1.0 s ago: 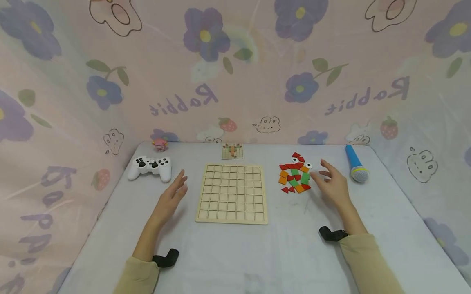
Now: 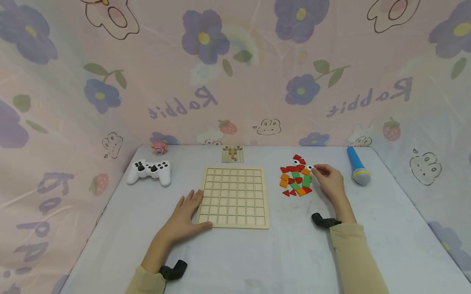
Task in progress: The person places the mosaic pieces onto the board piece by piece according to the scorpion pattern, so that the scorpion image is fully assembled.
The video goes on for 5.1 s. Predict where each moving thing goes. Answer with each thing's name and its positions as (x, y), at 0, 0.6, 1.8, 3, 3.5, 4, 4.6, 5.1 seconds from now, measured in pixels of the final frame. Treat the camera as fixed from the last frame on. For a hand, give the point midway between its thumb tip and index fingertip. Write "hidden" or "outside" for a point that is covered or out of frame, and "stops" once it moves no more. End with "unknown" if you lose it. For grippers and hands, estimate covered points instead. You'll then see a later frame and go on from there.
red quarter-circle mosaic piece: (302, 162) (302, 161) (303, 159) (260, 174) (258, 176) stops
right hand: (318, 167) (309, 161) (308, 160) (263, 174) (260, 178) stops

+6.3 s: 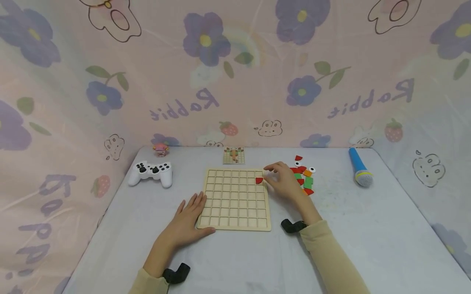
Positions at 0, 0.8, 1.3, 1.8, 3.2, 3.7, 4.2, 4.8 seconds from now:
red quarter-circle mosaic piece: (298, 158) (298, 158) (298, 158) (298, 158) (297, 154) (298, 154) (293, 153) (256, 171)
right hand: (267, 174) (305, 158) (304, 159) (301, 159) (301, 156) (300, 156) (294, 154) (258, 173)

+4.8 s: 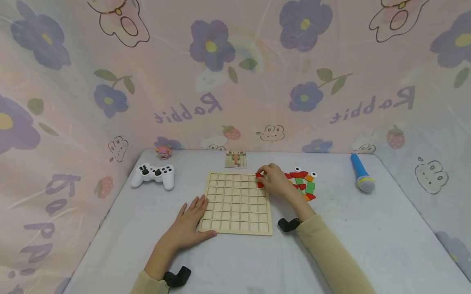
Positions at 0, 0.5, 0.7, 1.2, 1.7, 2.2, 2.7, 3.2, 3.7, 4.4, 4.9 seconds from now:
right hand: (260, 177) (256, 179) (257, 180) (257, 179) (256, 179) (257, 178) (256, 178) (256, 178) (256, 177) (276, 168) (315, 178)

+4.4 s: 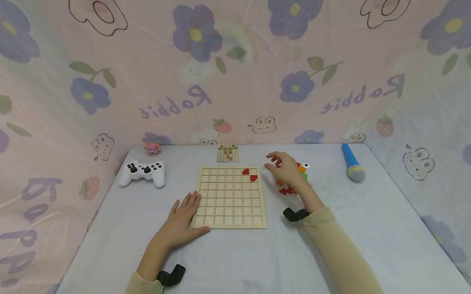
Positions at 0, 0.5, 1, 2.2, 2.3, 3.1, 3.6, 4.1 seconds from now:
green square mosaic piece: (305, 176) (305, 176) (303, 176) (296, 169) (290, 167) (246, 169) (248, 176) (247, 178)
right hand: (269, 162) (308, 170) (310, 176) (302, 170) (296, 169) (252, 171) (252, 177) (251, 179)

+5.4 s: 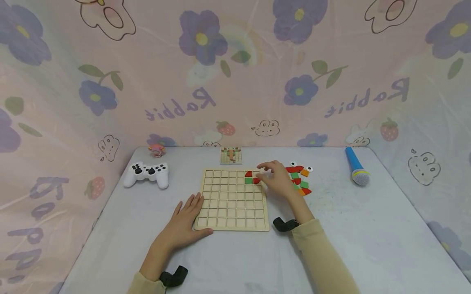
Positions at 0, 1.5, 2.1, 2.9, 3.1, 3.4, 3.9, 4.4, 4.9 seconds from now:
red quarter-circle mosaic piece: (299, 169) (299, 168) (299, 167) (296, 161) (286, 159) (268, 163) (248, 169) (243, 179) (241, 179)
right hand: (259, 172) (305, 169) (303, 168) (300, 165) (291, 163) (271, 166) (251, 173) (245, 183) (242, 181)

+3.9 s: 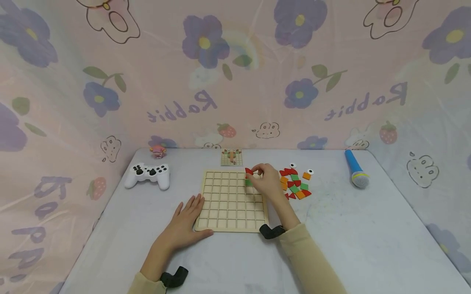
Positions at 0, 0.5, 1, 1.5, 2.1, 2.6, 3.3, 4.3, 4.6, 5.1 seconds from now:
red quarter-circle mosaic piece: (249, 171) (244, 181) stops
right hand: (251, 175) (245, 184) (243, 183) (243, 184) (243, 180) (272, 168) (315, 171) stops

